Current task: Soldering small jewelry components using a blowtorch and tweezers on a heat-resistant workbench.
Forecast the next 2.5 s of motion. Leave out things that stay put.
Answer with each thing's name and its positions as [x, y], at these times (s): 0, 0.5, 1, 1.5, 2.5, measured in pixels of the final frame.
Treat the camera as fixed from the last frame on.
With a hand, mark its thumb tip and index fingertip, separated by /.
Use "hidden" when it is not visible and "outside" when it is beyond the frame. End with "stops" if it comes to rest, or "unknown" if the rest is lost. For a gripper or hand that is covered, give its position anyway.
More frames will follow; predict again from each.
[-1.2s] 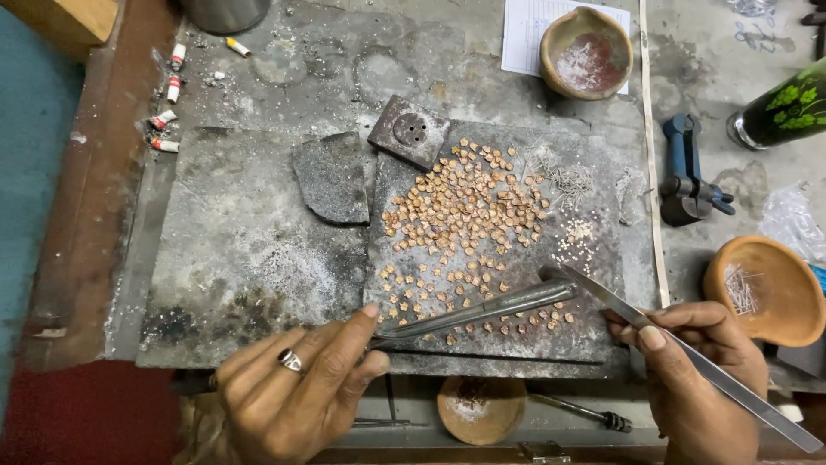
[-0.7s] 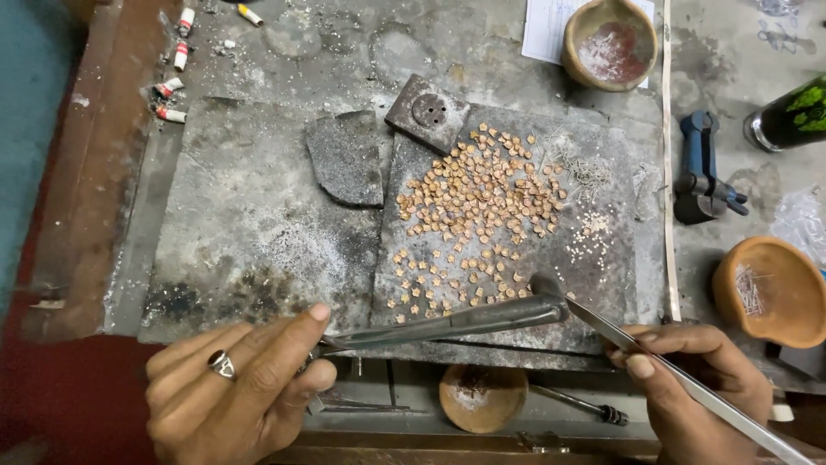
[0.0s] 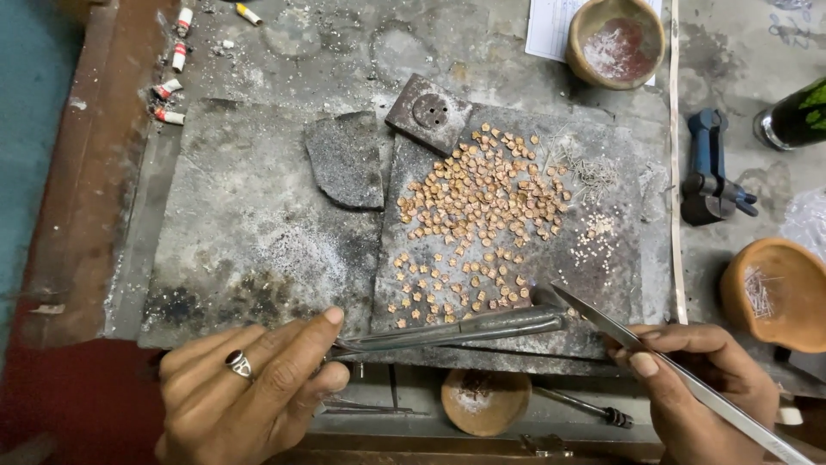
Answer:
long steel tweezers: [680, 376] [680, 371] [663, 370] stops
left hand: [337, 374]/[337, 317] [361, 371]/[359, 315] [364, 370]/[359, 312] [358, 368]/[356, 313] [363, 369]/[364, 312]
right hand: [634, 349]/[650, 345] [636, 344]/[651, 337] [620, 345]/[636, 334] [621, 346]/[633, 326] [618, 346]/[632, 326]

